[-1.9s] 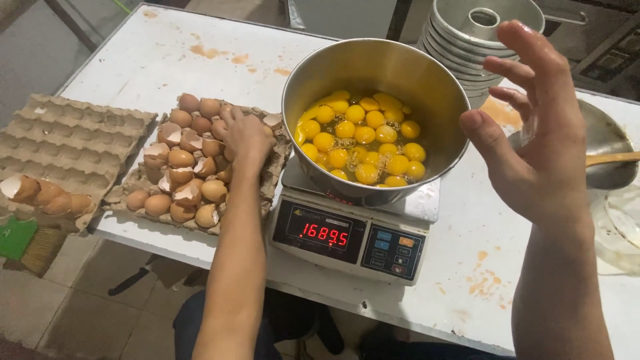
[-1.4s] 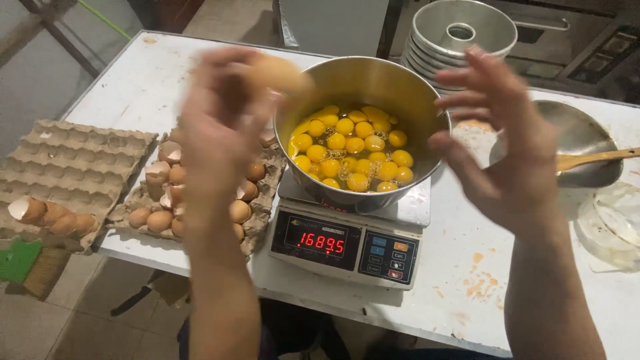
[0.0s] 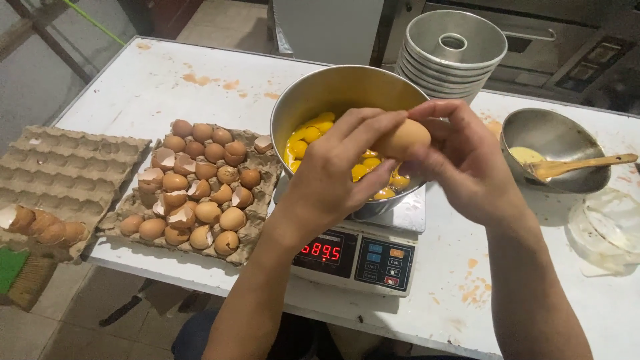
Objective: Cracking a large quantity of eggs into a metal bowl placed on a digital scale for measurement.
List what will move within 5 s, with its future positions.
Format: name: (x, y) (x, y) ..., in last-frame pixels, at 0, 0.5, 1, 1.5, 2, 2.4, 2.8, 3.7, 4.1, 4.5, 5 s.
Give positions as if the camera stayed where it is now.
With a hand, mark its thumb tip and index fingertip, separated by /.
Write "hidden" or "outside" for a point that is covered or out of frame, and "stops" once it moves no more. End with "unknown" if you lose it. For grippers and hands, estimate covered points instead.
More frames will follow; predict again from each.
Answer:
brown egg: (402, 139) (396, 135) (367, 112) (388, 147) (409, 123) (214, 79) (225, 104) (239, 136) stops
brown egg: (222, 137) (222, 137) (222, 137) (222, 137) (222, 137) hidden hidden hidden (204, 92) (408, 137) (478, 263)
left hand: (394, 161)/(404, 114) (378, 156)/(392, 106) (356, 137)/(380, 95) (362, 156)/(390, 115) (398, 163)/(397, 97) (243, 97)/(222, 48) (248, 133)/(239, 130) (220, 137)/(217, 133) (204, 97)/(198, 79) (416, 141)/(403, 80) (218, 154)/(227, 143)
right hand: (410, 155)/(411, 118) (411, 155)/(400, 112) (431, 131)/(431, 93) (388, 172)/(383, 138) (418, 141)/(449, 105) (436, 142)/(448, 81) (443, 133)/(464, 67) (474, 115)/(508, 44) (477, 146)/(502, 80) (400, 167)/(409, 107) (477, 266)/(476, 247)

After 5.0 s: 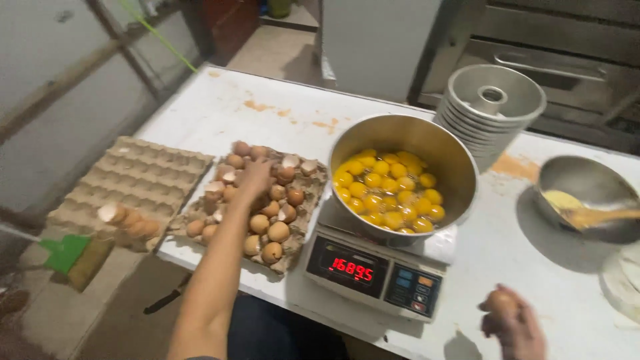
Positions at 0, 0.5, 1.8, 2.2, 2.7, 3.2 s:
brown egg: (502, 302) (483, 307) (493, 181) (478, 180) (448, 147) (434, 153)
brown egg: hidden hidden (344, 176) (335, 169) (342, 148) (391, 154)
left hand: (269, 174)/(277, 164) (262, 173)/(272, 166) (358, 189)/(351, 157) (348, 181)/(342, 151) (360, 163)/(351, 133) (397, 173)/(392, 146)
right hand: (500, 304)/(500, 286) (483, 308)/(486, 302) (471, 193)/(490, 157) (464, 189)/(477, 156) (429, 163)/(445, 129) (430, 171)/(430, 138)

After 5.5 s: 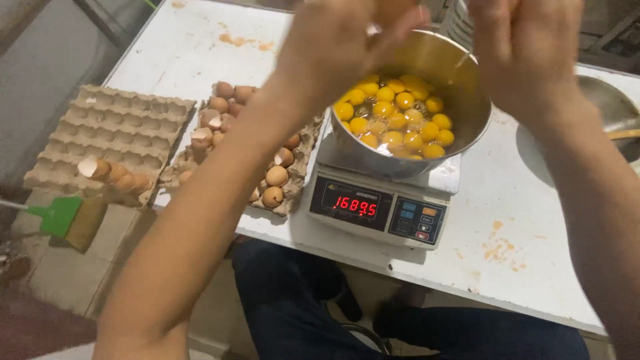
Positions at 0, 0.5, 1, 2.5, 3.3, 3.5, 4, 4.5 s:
brown egg: hidden hidden (254, 152) (274, 127) (274, 127) (274, 127) hidden hidden
brown egg: (244, 94) (244, 94) (244, 94) (308, 195) (454, 244) (537, 167) (530, 67) (451, 59)
brown egg: (237, 109) (237, 109) (237, 109) (237, 109) (249, 89) (254, 82) (342, 67) (398, 73)

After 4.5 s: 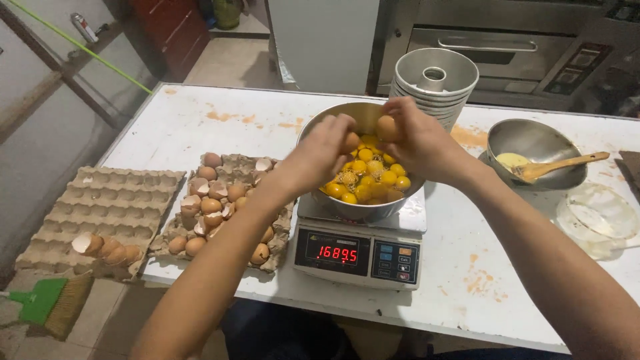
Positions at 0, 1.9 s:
brown egg: (349, 141) (341, 116)
left hand: (352, 156)/(352, 126) (360, 127)/(346, 102)
right hand: (383, 147)/(385, 111) (373, 130)/(390, 107)

